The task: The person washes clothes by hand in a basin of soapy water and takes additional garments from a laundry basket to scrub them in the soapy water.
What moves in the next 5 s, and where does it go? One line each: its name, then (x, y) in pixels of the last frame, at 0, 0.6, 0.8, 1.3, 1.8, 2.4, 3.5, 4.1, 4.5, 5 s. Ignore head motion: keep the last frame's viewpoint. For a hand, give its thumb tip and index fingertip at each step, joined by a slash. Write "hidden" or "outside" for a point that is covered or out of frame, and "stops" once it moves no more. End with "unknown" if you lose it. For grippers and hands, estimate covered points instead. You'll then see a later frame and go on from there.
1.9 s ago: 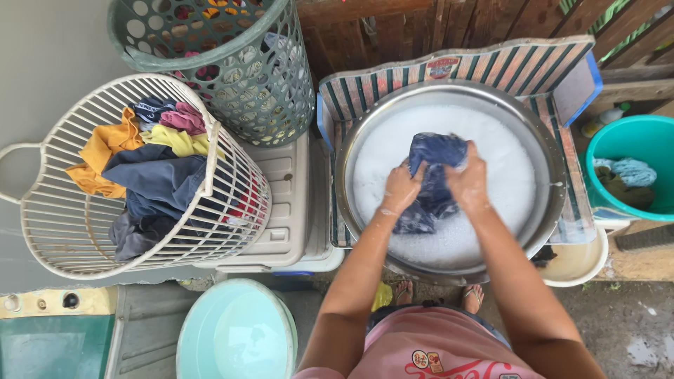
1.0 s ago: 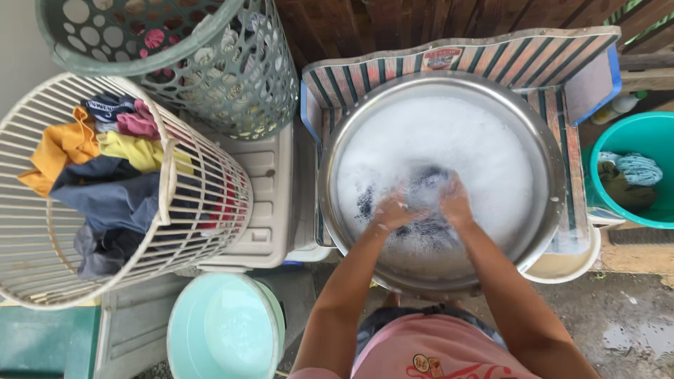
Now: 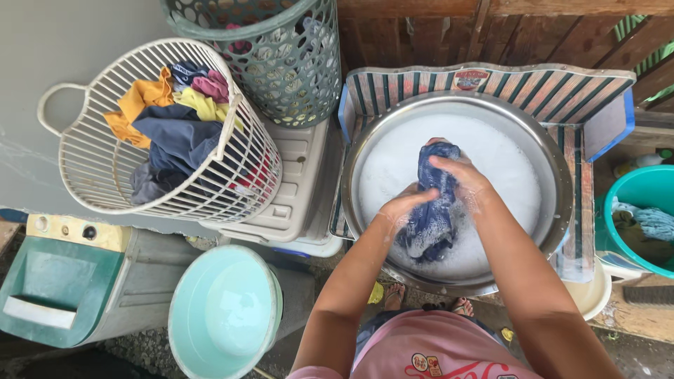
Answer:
navy blue garment: (433, 200) (422, 187) (419, 167) (415, 166) (405, 180) (406, 167) (424, 173) (451, 212) (436, 226) (508, 213)
left hand: (440, 189)/(445, 187) (441, 179)/(436, 177) (440, 160)/(441, 161) (415, 146)/(417, 146) (425, 174)/(423, 167) (415, 149)/(419, 152) (396, 170)/(404, 168) (463, 228)/(474, 202) (473, 253)/(482, 254) (496, 220)/(533, 244)
right hand: (431, 159)/(428, 144) (425, 184)/(443, 148) (413, 217)/(441, 166) (423, 173)/(431, 166) (414, 225)/(437, 151) (428, 179)/(424, 169) (452, 178)/(443, 151) (431, 179)/(421, 181) (417, 209)/(420, 204) (561, 175)/(568, 173)

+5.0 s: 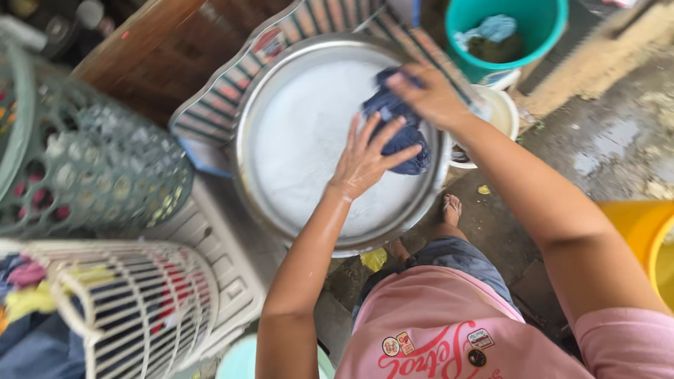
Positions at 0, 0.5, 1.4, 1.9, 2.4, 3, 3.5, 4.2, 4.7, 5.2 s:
navy blue garment: (398, 124) (542, 140) (457, 172) stops
white slatted laundry basket: (100, 311) (100, 311) (100, 311) (100, 311) outside (21, 364) (61, 330) (86, 304) (83, 301) (92, 307)
orange garment: outside outside outside outside outside outside outside (25, 352) (12, 358) (172, 201)
left hand: (381, 153)/(417, 149) (502, 154)/(553, 137) (439, 157)/(446, 138) (304, 249)/(295, 232) outside outside (137, 359)/(150, 357) (212, 321)/(192, 329) (215, 314)/(198, 322) (216, 316)/(197, 322)
right hand: (390, 83)/(395, 76) (602, 109)/(607, 110) (475, 114)/(469, 106) (405, 191)/(386, 169) (179, 360)/(142, 370) (125, 361)/(132, 343) (113, 342)/(113, 332) (79, 339)/(60, 343) (46, 251)/(23, 260) (204, 154)/(165, 119)

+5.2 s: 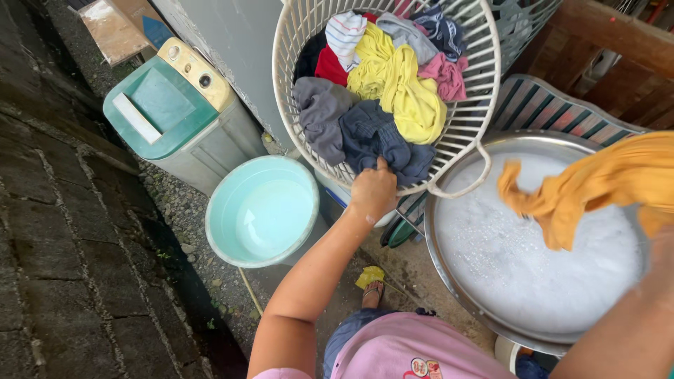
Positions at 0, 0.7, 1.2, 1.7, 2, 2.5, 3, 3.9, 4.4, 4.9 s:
white slatted laundry basket: (385, 84) (391, 87) (393, 87) (392, 83) (398, 86) (382, 84) (378, 82) (405, 96) (391, 84) (371, 77)
orange garment: (600, 184) (479, 189) (479, 189) (479, 189) (479, 189) (479, 189) (479, 189) hidden hidden hidden
light gray garment: (408, 36) (399, 71) (599, 100) (597, 291) stops
pink garment: (445, 76) (445, 76) (445, 76) (445, 76) (422, 75) (491, 40) (592, 187) (513, 214) stops
white striped garment: (344, 35) (344, 35) (344, 35) (344, 35) (344, 35) (344, 35) (344, 35) (346, 91) outside (620, 205)
left hand: (396, 197)/(386, 179) (399, 214)/(387, 184) (401, 212)/(391, 183) (402, 210)/(390, 184) (403, 209)/(391, 182) (395, 205)/(383, 182) (392, 204)/(379, 179) (394, 214)/(385, 185) (394, 208)/(384, 185) (387, 191)/(376, 177)
right hand: (609, 186)/(653, 149) (404, 110)/(415, 97) (622, 110)/(635, 98) (439, 122)/(439, 110) (427, 89)/(436, 77) outside (639, 77)/(650, 71) (359, 125)/(362, 114) outside (654, 125)/(657, 118)

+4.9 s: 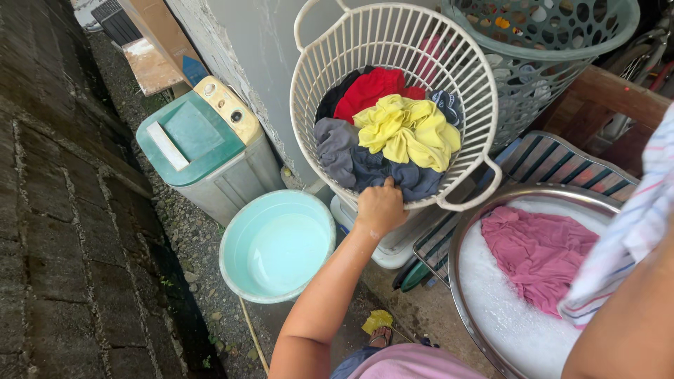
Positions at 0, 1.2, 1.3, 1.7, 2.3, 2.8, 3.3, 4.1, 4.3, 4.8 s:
white slatted laundry basket: (393, 107) (380, 93) stops
white striped garment: (627, 237) (554, 274) (556, 282) (558, 311) (587, 333) (631, 347) (600, 348) (576, 346) (589, 329) (566, 342)
left hand: (403, 211)/(393, 197) (399, 140)/(392, 133) (401, 141)/(396, 128) (472, 255)/(490, 245) (513, 345)/(545, 320) (529, 325)/(560, 321) (532, 327)/(544, 320) (539, 283)/(533, 272) (555, 262)/(562, 256) (543, 298)/(550, 314)
right hand: (662, 169)/(666, 164) (510, 301)/(545, 277) (511, 303)/(544, 279) (518, 332)/(527, 306) (531, 349)/(563, 329) (527, 363)/(550, 343) (530, 361)/(544, 352) (587, 371)/(596, 363) (569, 374)/(579, 372) (567, 308)/(558, 316)

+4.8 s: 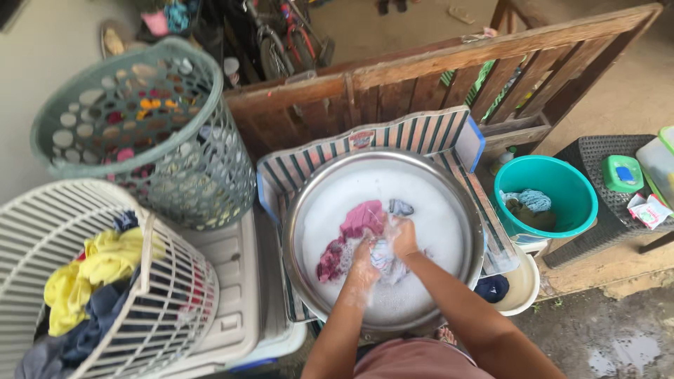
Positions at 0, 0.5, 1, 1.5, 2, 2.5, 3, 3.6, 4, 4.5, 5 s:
white striped garment: (383, 254) (410, 231) (403, 230) (399, 242) (398, 236) (399, 219) (356, 234) (359, 253) (391, 248) (390, 239) (399, 240)
left hand: (369, 227)/(382, 229) (398, 230)/(399, 211) (375, 233)/(373, 228) (392, 234)/(401, 218) (379, 232)/(380, 227) (358, 235)/(355, 232) (341, 228)/(344, 224) (354, 230)/(359, 223) (369, 232)/(369, 234) (390, 254)/(387, 235) (388, 242)/(387, 234)
right hand: (379, 217)/(383, 226) (410, 230)/(405, 210) (419, 202)/(415, 191) (401, 237)/(399, 226) (413, 222)/(404, 214) (418, 195)/(410, 180) (372, 244)/(371, 222) (364, 254)/(359, 235) (409, 221)/(414, 220) (394, 246)/(398, 223) (415, 217)/(414, 219)

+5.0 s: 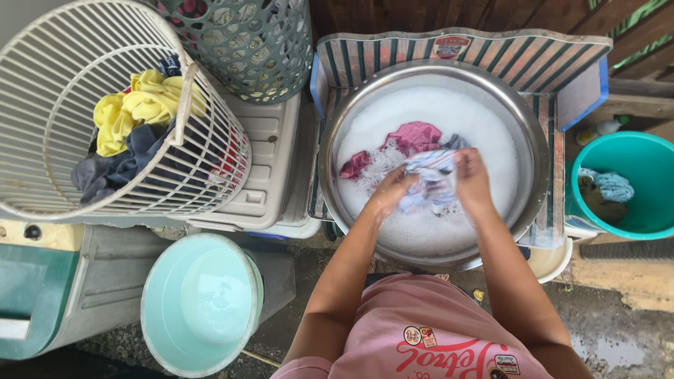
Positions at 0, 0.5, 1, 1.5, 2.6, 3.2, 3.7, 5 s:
white striped garment: (430, 178) (414, 188) (411, 181) (411, 189) (447, 160) (404, 190) (413, 185) (424, 182)
left hand: (417, 176)/(419, 168) (410, 203)/(387, 175) (387, 168)/(390, 162) (408, 177)/(422, 174) (379, 183)/(378, 168) (400, 166)/(421, 168) (393, 170)/(405, 171) (414, 160)/(424, 158)
right hand: (457, 158)/(456, 160) (428, 201)/(435, 180) (434, 195)/(440, 185) (409, 188)/(411, 188) (503, 151)/(505, 119) (391, 189)/(392, 183) (443, 163)/(446, 176) (405, 175)/(408, 176)

